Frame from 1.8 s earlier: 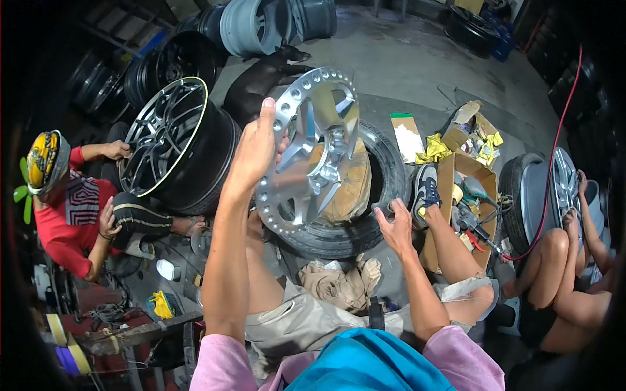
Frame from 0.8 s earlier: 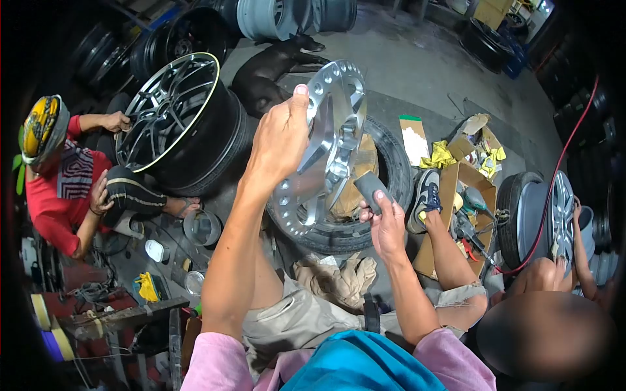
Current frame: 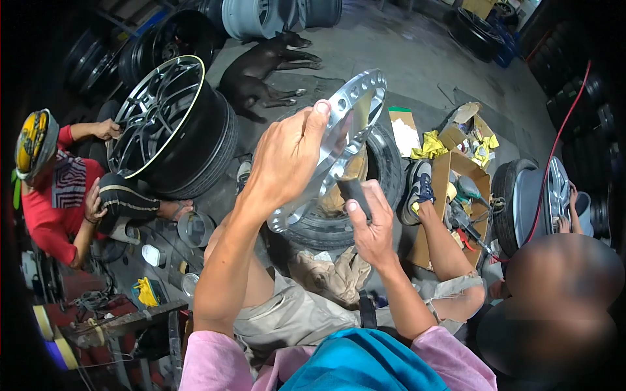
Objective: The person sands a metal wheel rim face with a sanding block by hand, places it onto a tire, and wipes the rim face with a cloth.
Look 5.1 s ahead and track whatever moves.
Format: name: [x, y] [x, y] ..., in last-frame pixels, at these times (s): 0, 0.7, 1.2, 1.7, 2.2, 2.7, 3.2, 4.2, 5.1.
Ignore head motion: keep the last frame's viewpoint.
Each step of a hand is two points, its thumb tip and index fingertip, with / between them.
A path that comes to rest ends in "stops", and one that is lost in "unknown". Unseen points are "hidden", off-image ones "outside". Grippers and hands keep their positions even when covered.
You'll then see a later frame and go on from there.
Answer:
polished silver five-spoke wheel rim face: [335, 152] [332, 149] [329, 148] [327, 148] [322, 147] [278, 163] [295, 196] [323, 173] [323, 173]
dark gray sanding block: [354, 195] [324, 179] [320, 179] [363, 154] [441, 167] [431, 189] [395, 186] [414, 206] [419, 208]
left hand: [322, 104]/[316, 137] [314, 101]/[311, 135] [312, 98]/[311, 131] [309, 97]/[310, 133] [295, 89]/[300, 125] [196, 138]/[219, 154] [230, 231]/[254, 240] [307, 242]/[345, 222] [331, 318]/[317, 317]
right hand: [349, 202]/[349, 190] [315, 194]/[314, 166] [314, 192]/[312, 166] [357, 172]/[360, 158] [438, 176]/[438, 171] [430, 198]/[434, 188] [395, 195]/[402, 188] [412, 213]/[418, 210] [417, 214]/[422, 209]

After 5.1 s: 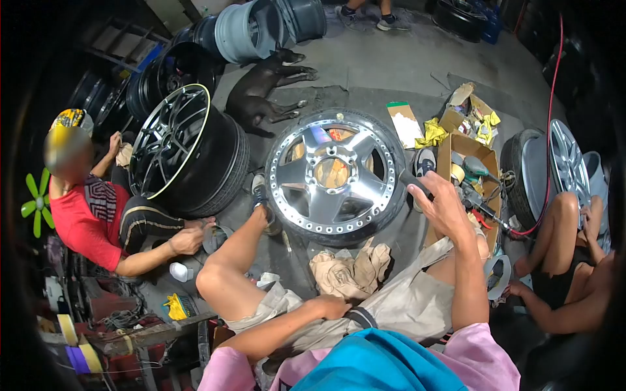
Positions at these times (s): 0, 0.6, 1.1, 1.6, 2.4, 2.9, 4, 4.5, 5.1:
dark gray sanding block: [415, 183] [402, 186] [390, 191] [390, 192] [391, 184] [389, 180] [387, 204] [383, 212] [387, 206]
left hand: [353, 309]/[341, 311] [364, 225]/[349, 223] [374, 202]/[375, 192] [377, 193]/[371, 194] [365, 187]/[363, 182] [362, 175]/[364, 164] [375, 216]/[384, 219] [368, 226]/[373, 221] [367, 229]/[356, 217]
right hand: [413, 188]/[418, 184] [405, 194]/[408, 185] [386, 201]/[394, 191] [388, 197]/[398, 196] [391, 194]/[392, 191] [393, 192]/[397, 194] [381, 226]/[376, 193] [375, 237]/[371, 209] [384, 225]/[371, 200]

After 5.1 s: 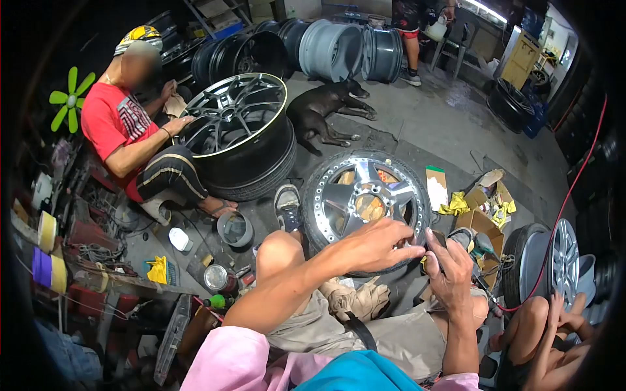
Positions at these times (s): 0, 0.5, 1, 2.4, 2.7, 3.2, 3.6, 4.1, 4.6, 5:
dark gray sanding block: [437, 240] [512, 237] [459, 263] [481, 280] [475, 278] [473, 276] [471, 275] [467, 274] [458, 268] [422, 245]
left hand: [419, 253]/[407, 244] [296, 232]/[296, 230] [276, 220]/[296, 233] [523, 346]/[531, 326] [537, 349]/[554, 332] [504, 300]/[519, 288] [384, 266]/[377, 259] [389, 273]/[384, 266] [369, 204]/[361, 201] [333, 175]/[321, 171]
right hand: [429, 254]/[429, 232] [508, 245]/[507, 232] [459, 258]/[457, 269] [479, 273]/[473, 276] [474, 274]/[470, 275] [468, 275]/[464, 275] [470, 270]/[467, 269] [465, 269]/[462, 268] [457, 265]/[453, 264] [423, 237]/[418, 242]

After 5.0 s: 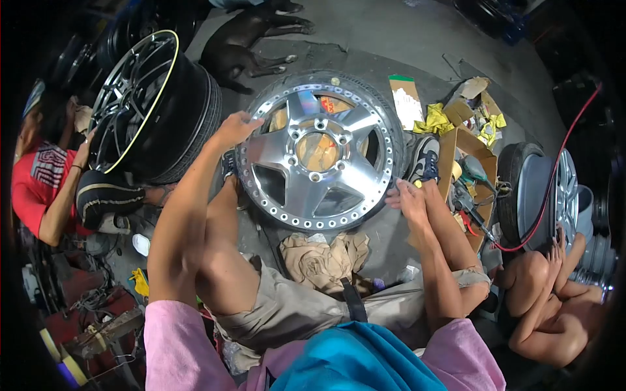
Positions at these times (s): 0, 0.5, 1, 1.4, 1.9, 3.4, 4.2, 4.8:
polished silver five-spoke wheel rim face: [316, 154] [318, 158] [303, 128] [365, 142] [363, 131] [338, 127] [338, 129] [328, 127]
dark gray sanding block: [397, 188] [394, 186] [395, 147] [401, 177] [407, 180] [333, 179] [335, 170] [335, 176]
left hand: [259, 122]/[247, 120] [260, 123]/[251, 127] [255, 96]/[246, 69] [340, 96]/[328, 69] [366, 82]/[340, 68] [323, 91]/[301, 78] [318, 92]/[297, 80] [306, 90]/[290, 75]
right hand: [398, 179]/[391, 183] [396, 178]/[385, 180] [402, 141]/[392, 136] [402, 175]/[401, 165] [400, 189]/[401, 171] [322, 188]/[323, 166] [328, 181]/[323, 162] [323, 188]/[323, 167]

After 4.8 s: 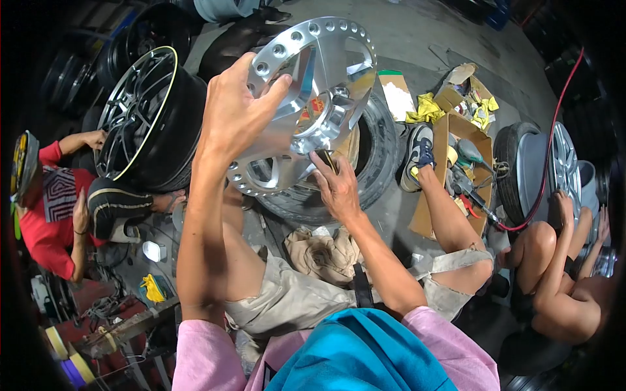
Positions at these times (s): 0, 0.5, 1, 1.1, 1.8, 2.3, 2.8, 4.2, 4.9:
dark gray sanding block: [326, 161] [326, 158] [328, 163] [327, 157] [343, 144] [322, 158] [368, 159] [326, 137] [325, 136]
right hand: [316, 173]/[313, 153] [317, 170]/[314, 149] [319, 175]/[316, 156] [319, 171]/[316, 152] [332, 160]/[329, 141] [322, 169]/[322, 148] [374, 163]/[366, 151] [321, 148]/[320, 133] [318, 149]/[317, 130]

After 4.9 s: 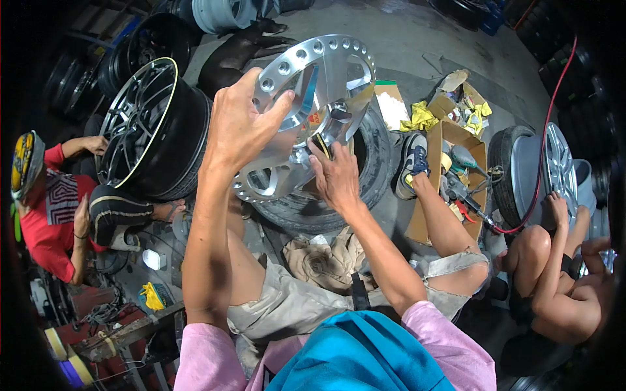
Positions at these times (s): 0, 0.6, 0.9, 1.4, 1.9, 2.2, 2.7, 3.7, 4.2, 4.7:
polished silver five-spoke wheel rim face: [307, 119] [309, 120] [296, 119] [305, 120] [314, 122] [317, 122] [319, 124] [321, 128] [318, 126] [314, 124]
dark gray sanding block: [320, 147] [333, 142] [391, 169] [373, 172] [365, 180] [367, 181] [317, 170] [370, 176] [392, 165] [377, 113]
left hand: [287, 97]/[274, 87] [284, 92]/[273, 82] [260, 86]/[249, 84] [276, 83]/[267, 92] [259, 71]/[279, 97] [262, 73]/[284, 98] [275, 76]/[287, 106] [257, 99]/[279, 123] [235, 97]/[256, 123] [225, 101]/[247, 128]
right hand: [314, 159]/[312, 140] [324, 153]/[321, 138] [381, 171]/[396, 156] [371, 174]/[373, 174] [359, 180]/[368, 184] [359, 183]/[366, 182] [307, 191]/[321, 180] [354, 174]/[369, 165] [382, 163]/[389, 160] [369, 118]/[373, 113]

